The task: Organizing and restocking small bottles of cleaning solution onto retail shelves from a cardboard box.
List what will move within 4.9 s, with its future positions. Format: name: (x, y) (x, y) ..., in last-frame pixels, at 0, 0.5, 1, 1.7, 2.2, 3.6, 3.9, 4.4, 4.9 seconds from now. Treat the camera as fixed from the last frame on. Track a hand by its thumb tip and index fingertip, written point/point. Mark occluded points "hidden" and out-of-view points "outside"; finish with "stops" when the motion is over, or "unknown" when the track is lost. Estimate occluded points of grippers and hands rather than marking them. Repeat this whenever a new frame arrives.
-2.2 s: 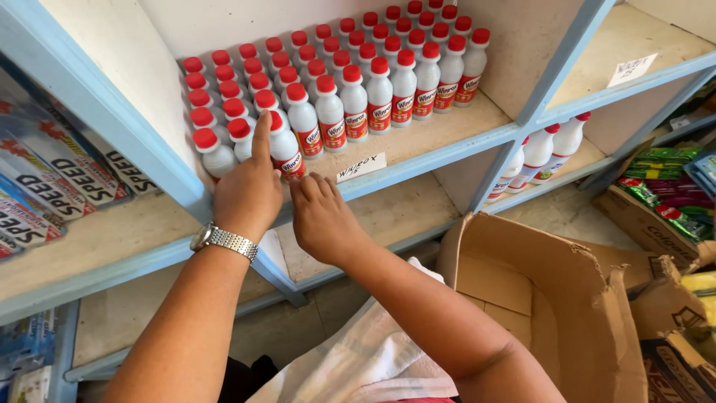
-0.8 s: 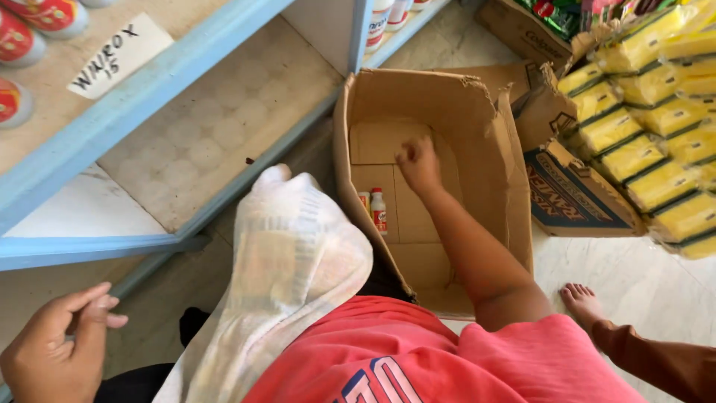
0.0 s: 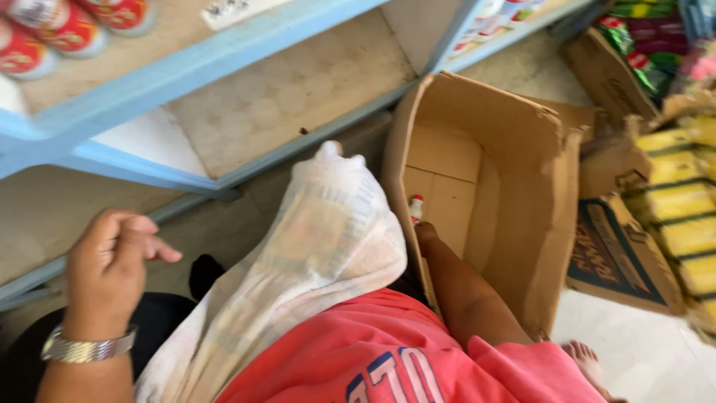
small white Winrox bottle with red cap: (416, 213) (440, 207) (451, 218) (365, 231) (238, 254) (108, 279) (90, 251) (94, 260) (135, 215)
left hand: (146, 222)/(154, 230) (182, 247)/(189, 257) (297, 238)/(300, 226) (352, 249)/(343, 188) (237, 271)/(233, 222) (218, 276)/(209, 218) (195, 246)/(131, 214) (203, 254)/(146, 215) (176, 254)/(116, 214)
right hand: (405, 225)/(404, 228) (431, 216)/(443, 207) (437, 235)/(435, 199) (356, 263)/(366, 208) (255, 302)/(257, 251) (144, 220)/(115, 220) (158, 203)/(159, 197) (159, 206)/(146, 198) (179, 225)/(177, 185)

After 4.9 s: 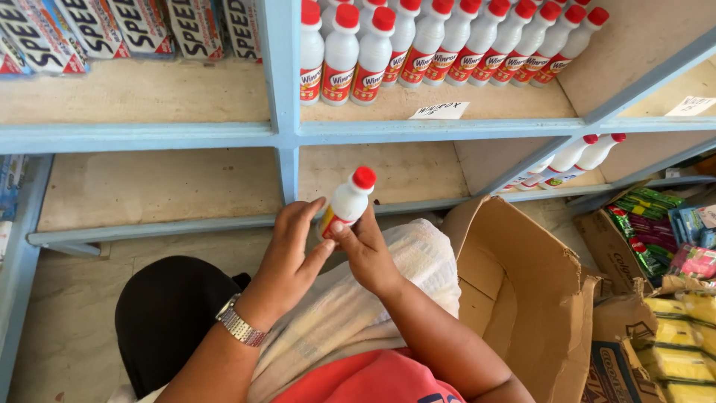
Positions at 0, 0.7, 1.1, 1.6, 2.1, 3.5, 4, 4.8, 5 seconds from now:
small white Winrox bottle with red cap: (346, 206) (368, 205) (346, 238) (329, 248) (333, 247) (326, 243) (319, 266) (344, 240) (357, 218)
left hand: (331, 243)/(321, 201) (350, 232)/(357, 211) (345, 229)/(355, 201) (302, 217)/(314, 191) (317, 234)/(319, 196) (323, 228)/(317, 200) (319, 236)/(315, 196) (326, 229)/(330, 202) (351, 220)/(353, 175)
right hand: (337, 226)/(336, 201) (363, 227)/(368, 199) (336, 263)/(342, 217) (333, 263)/(339, 224) (329, 269)/(336, 226) (334, 252)/(320, 233) (326, 240)/(300, 259) (354, 239)/(336, 232) (353, 239)/(353, 202)

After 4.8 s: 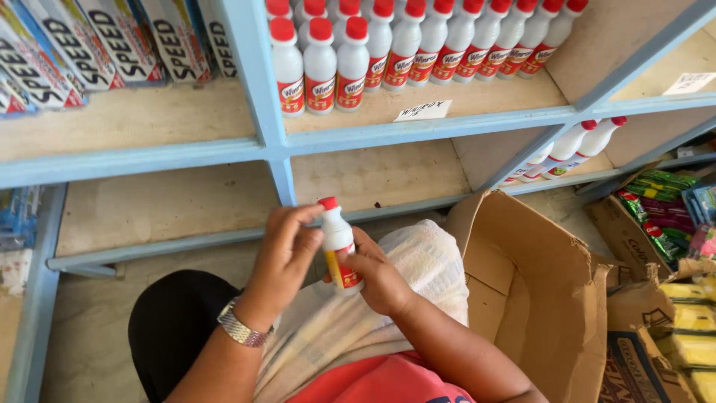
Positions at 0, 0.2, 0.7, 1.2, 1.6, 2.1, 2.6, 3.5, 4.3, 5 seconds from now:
small white Winrox bottle with red cap: (339, 245) (351, 222) (415, 113) (420, 56) (401, 72) (394, 72) (393, 71) (398, 71) (392, 80) (428, 82)
left hand: (320, 236)/(321, 210) (342, 225)/(339, 182) (381, 171)/(382, 105) (380, 126)/(383, 51) (376, 129)/(370, 63) (375, 132)/(367, 68) (379, 146)/(379, 87) (378, 169)/(392, 131) (370, 169)/(383, 145) (333, 223)/(338, 208)
right hand: (349, 244)/(331, 238) (346, 244)/(344, 207) (390, 142)/(398, 104) (401, 91)/(409, 61) (390, 98)/(398, 73) (382, 98)/(391, 77) (380, 96)/(393, 75) (389, 38)/(390, 31) (381, 28)/(391, 46) (494, 46)/(496, 41)

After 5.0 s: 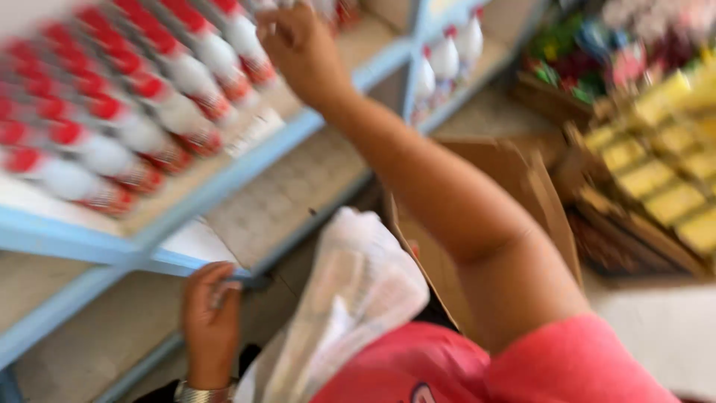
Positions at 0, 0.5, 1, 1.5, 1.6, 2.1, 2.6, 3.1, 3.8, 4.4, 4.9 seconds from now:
small white Winrox bottle with red cap: hidden (416, 264) (411, 259) (413, 255) (418, 251) (432, 210) (377, 244) (361, 245) (324, 231) (263, 275) (240, 282)
left hand: (235, 286)/(229, 271) (328, 264)/(331, 250) (396, 270)/(401, 254) (386, 272)/(391, 257) (385, 272)/(390, 258) (354, 267)/(358, 250) (372, 274)/(361, 239) (377, 282)/(354, 246) (331, 254)/(312, 231) (256, 294)/(221, 257) (188, 297)/(202, 264)
right hand: (263, 32)/(264, 24) (432, 252)/(435, 255) (412, 289)/(408, 279) (412, 284)/(410, 280) (410, 270)/(408, 265) (457, 207)/(449, 198) (397, 224)/(391, 208) (353, 222)/(350, 222) (296, 261)/(297, 244) (276, 230)/(254, 255) (257, 248)/(251, 259)

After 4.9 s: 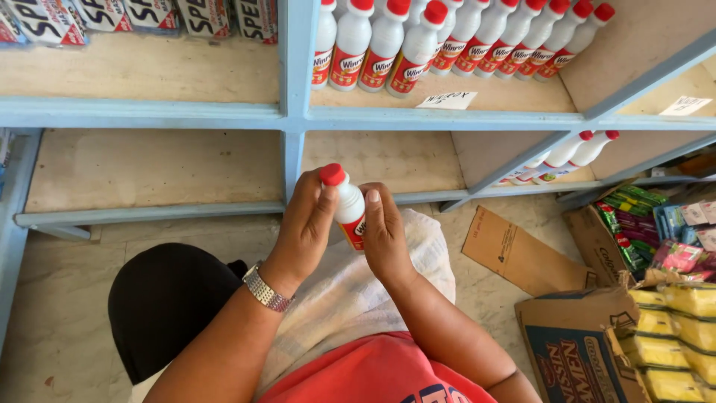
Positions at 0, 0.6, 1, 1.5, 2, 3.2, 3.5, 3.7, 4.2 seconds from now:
small white Winrox bottle with red cap: (349, 208) (344, 217) (359, 217) (364, 219) (370, 216) (375, 231) (376, 218) (373, 225) (399, 227)
left hand: (329, 188)/(341, 173) (336, 185)/(340, 168) (347, 192)/(353, 167) (372, 207)/(365, 178) (380, 207)/(373, 182) (385, 204)/(381, 181) (395, 214)/(386, 173) (393, 213)/(388, 176) (375, 212)/(378, 167)
right hand: (375, 193)/(354, 198) (345, 236)/(350, 196) (388, 211)/(366, 204) (376, 230)/(379, 198) (354, 240)/(378, 201) (359, 261)/(381, 208) (372, 244)/(402, 199) (360, 253)/(391, 206) (424, 246)/(416, 184)

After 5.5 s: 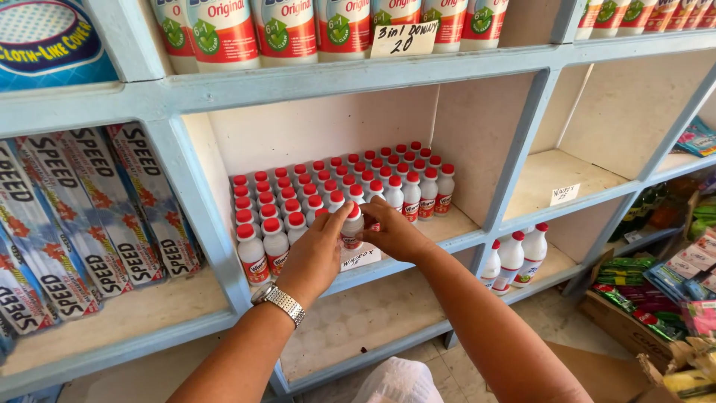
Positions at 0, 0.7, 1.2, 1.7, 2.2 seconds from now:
small white Winrox bottle with red cap: (351, 227) (348, 229) (345, 238) (338, 240) (338, 240)
left hand: (338, 242)/(350, 204) (342, 246)/(346, 205) (337, 252)/(340, 212) (314, 298)/(322, 267) outside
right hand: (359, 239)/(354, 212) (351, 241)/(346, 218) (353, 247)/(345, 222) (362, 209)/(361, 190) (185, 149)/(163, 96)

